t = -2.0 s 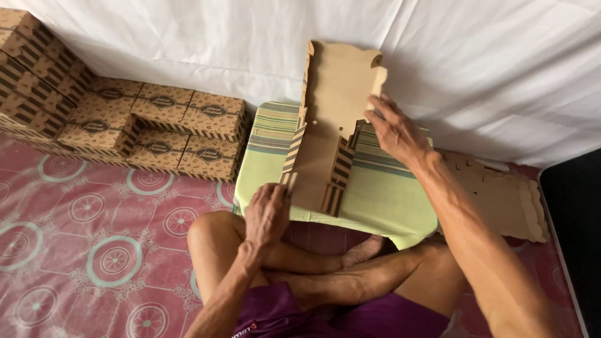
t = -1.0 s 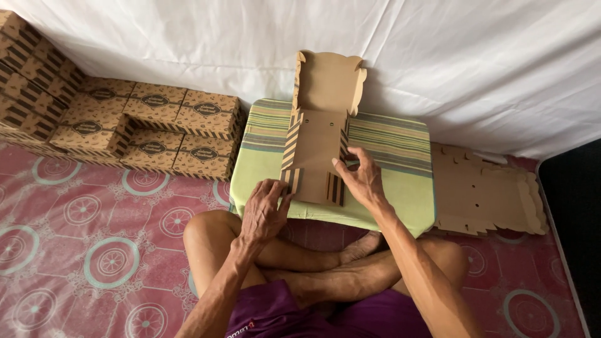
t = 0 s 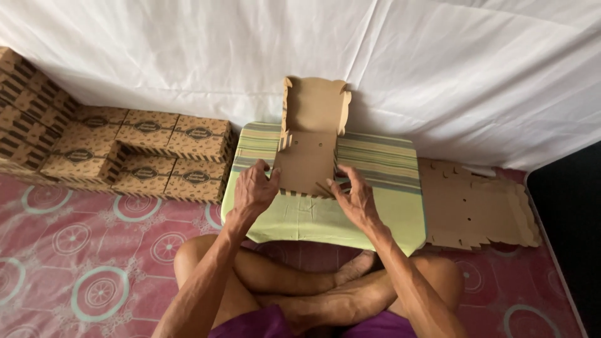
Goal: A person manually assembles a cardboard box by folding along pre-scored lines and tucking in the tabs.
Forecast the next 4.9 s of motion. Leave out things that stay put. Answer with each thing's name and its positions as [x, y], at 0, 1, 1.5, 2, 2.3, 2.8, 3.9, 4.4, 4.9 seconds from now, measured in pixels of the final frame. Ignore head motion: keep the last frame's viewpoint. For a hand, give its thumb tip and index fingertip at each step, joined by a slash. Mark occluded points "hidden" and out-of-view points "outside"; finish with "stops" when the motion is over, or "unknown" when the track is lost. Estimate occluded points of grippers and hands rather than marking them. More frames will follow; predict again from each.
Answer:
brown cardboard box with striped sides and scalloped lid: [311, 138] [303, 160] stops
left hand: [279, 171]/[268, 172] [304, 204]/[303, 223] [301, 194]/[304, 221] [289, 188]/[289, 202] [295, 211]/[284, 211] [299, 217]/[285, 213] [305, 217]/[296, 215] stops
right hand: [329, 180]/[339, 167] [355, 176]/[362, 177] [309, 223]/[310, 217] [308, 217]/[312, 216] [311, 214]/[307, 205] [306, 211]/[307, 200] [312, 212]/[313, 201] stops

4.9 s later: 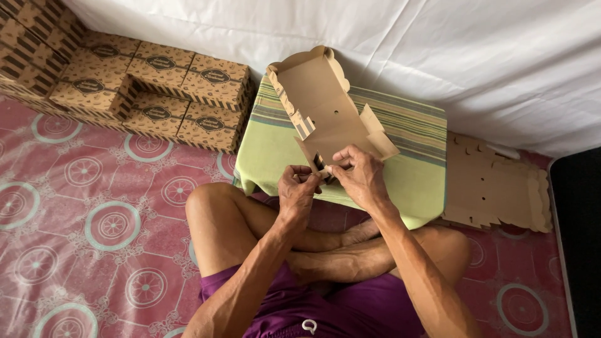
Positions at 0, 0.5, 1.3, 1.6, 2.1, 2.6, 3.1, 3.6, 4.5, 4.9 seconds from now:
left hand: [320, 173]/[312, 172] [321, 174]/[315, 172] [321, 170]/[317, 172] [320, 174]/[322, 180] [323, 171]/[324, 175] [323, 174]/[323, 179] [323, 175]/[325, 180] [321, 179]/[323, 182] [315, 178]/[317, 182] [316, 178]/[318, 183]
right hand: [332, 167]/[335, 159] [333, 169]/[336, 158] [333, 169]/[336, 159] [333, 170]/[337, 161] [335, 168]/[333, 160] [334, 171]/[330, 168] [333, 174]/[328, 170] [335, 159]/[334, 160] [322, 168]/[331, 175] [322, 170]/[332, 179]

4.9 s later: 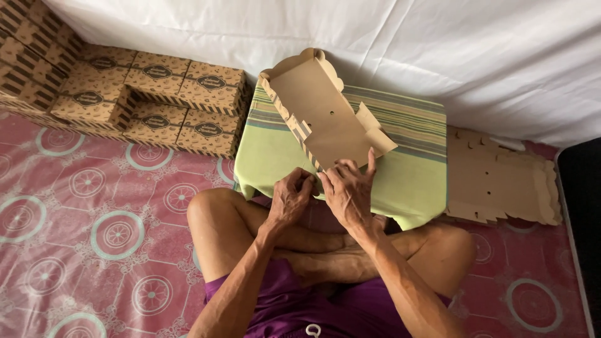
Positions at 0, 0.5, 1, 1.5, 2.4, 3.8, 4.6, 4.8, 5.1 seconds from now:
left hand: [313, 180]/[315, 184] [313, 180]/[316, 183] [312, 180]/[315, 184] [286, 148]/[289, 155] [286, 107]/[276, 113] [289, 127]/[289, 124] [288, 131]/[286, 136] [290, 131]/[286, 136] [299, 142]/[292, 144]
right hand: [318, 171]/[329, 179] [320, 170]/[329, 178] [318, 174]/[330, 179] [321, 176]/[333, 183] [322, 175]/[331, 182] [318, 175]/[331, 181] [310, 148]/[310, 143] [309, 151]/[308, 147] [315, 149]/[314, 146]

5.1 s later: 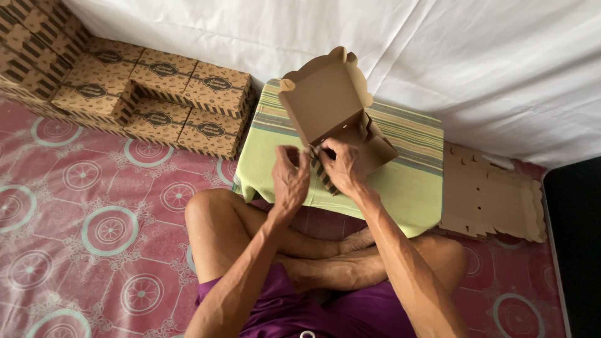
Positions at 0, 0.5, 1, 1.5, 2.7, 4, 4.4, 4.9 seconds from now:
left hand: [303, 147]/[297, 149] [311, 149]/[306, 158] [305, 159]/[310, 162] [311, 158]/[312, 164] [316, 157]/[315, 166] [312, 160]/[318, 162] [309, 163]/[315, 164] [299, 154]/[303, 156]

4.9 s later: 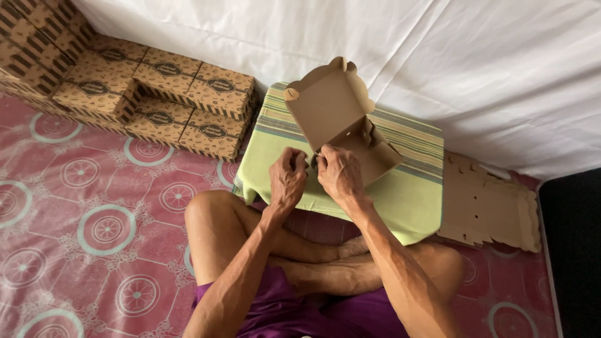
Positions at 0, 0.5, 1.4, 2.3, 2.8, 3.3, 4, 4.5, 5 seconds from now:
left hand: [302, 156]/[306, 158] [313, 162]/[315, 157] stops
right hand: [320, 159]/[322, 160] [318, 159]/[321, 161] [318, 159]/[320, 161] [321, 161]/[320, 160] [322, 161]/[324, 164] [319, 161]/[325, 168] [319, 158]/[324, 164] [344, 191]/[351, 193] [343, 189]/[347, 192]

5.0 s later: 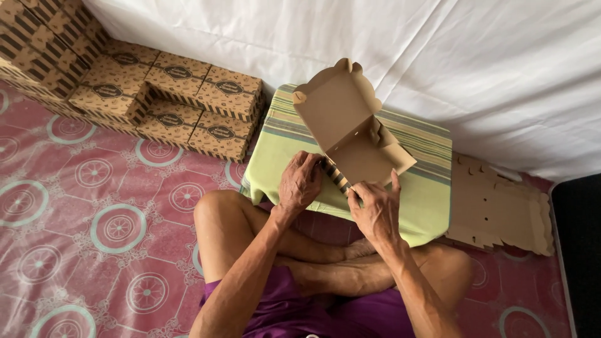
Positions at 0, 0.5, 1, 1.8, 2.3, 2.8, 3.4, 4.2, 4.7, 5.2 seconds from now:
left hand: [320, 166]/[323, 159] [320, 166]/[322, 160] [320, 166]/[322, 159] [313, 165]/[312, 150] [315, 163]/[330, 159] [322, 167]/[334, 167] [320, 169]/[326, 169] stops

